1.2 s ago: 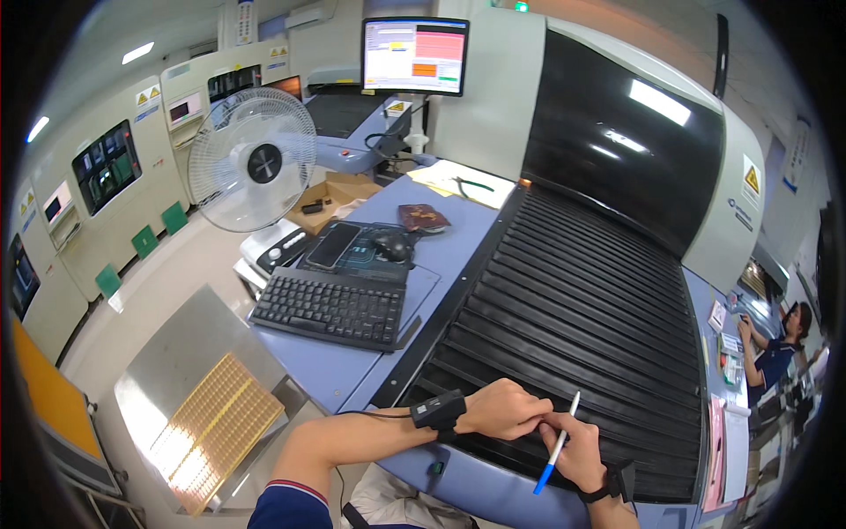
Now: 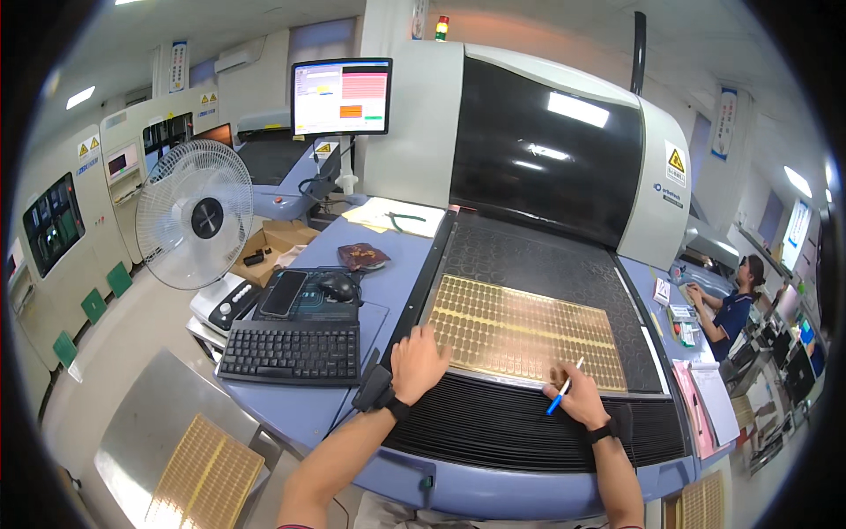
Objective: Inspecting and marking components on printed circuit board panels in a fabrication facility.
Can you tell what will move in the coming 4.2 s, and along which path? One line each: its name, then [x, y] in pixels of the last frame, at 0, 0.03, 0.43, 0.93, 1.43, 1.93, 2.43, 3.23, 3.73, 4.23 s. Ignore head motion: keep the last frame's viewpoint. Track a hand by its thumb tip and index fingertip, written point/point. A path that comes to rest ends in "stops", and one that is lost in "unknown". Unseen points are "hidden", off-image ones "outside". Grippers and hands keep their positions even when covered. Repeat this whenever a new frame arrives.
gold circuit board panel: [526, 333] [527, 331] [594, 234] [536, 323] [531, 316] [547, 325] [583, 327] [488, 304] hidden hidden
white marker pen with blue cap: [564, 387] [566, 387] [642, 331] [603, 345] [561, 394] [542, 405] [536, 405] hidden hidden hidden
left hand: [446, 352]/[431, 331] [447, 346]/[431, 326] [472, 342]/[470, 317] [482, 352]/[481, 327] [459, 363]/[445, 339] [453, 370]/[430, 357] [279, 365]/[264, 358] outside/[617, 513] unknown
right hand: [551, 389]/[562, 368] [549, 392]/[560, 369] [639, 307]/[637, 313] [588, 341]/[579, 339] [543, 389]/[551, 366] [524, 403]/[532, 383] [520, 407]/[533, 386] [555, 399]/[557, 381] [564, 403]/[565, 386] [567, 405]/[568, 390]

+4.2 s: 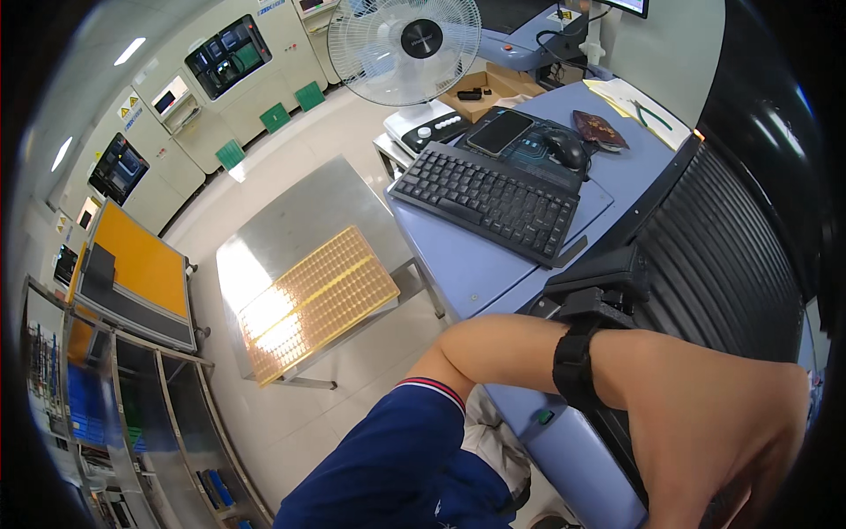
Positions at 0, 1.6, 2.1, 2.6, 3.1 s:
white marker pen with blue cap: hidden hidden [669, 429] [679, 411] [680, 408]
right hand: [695, 413]/[704, 398] [689, 426]/[694, 416] [669, 399]/[688, 375] [671, 394]/[690, 374] [672, 390]/[689, 371]

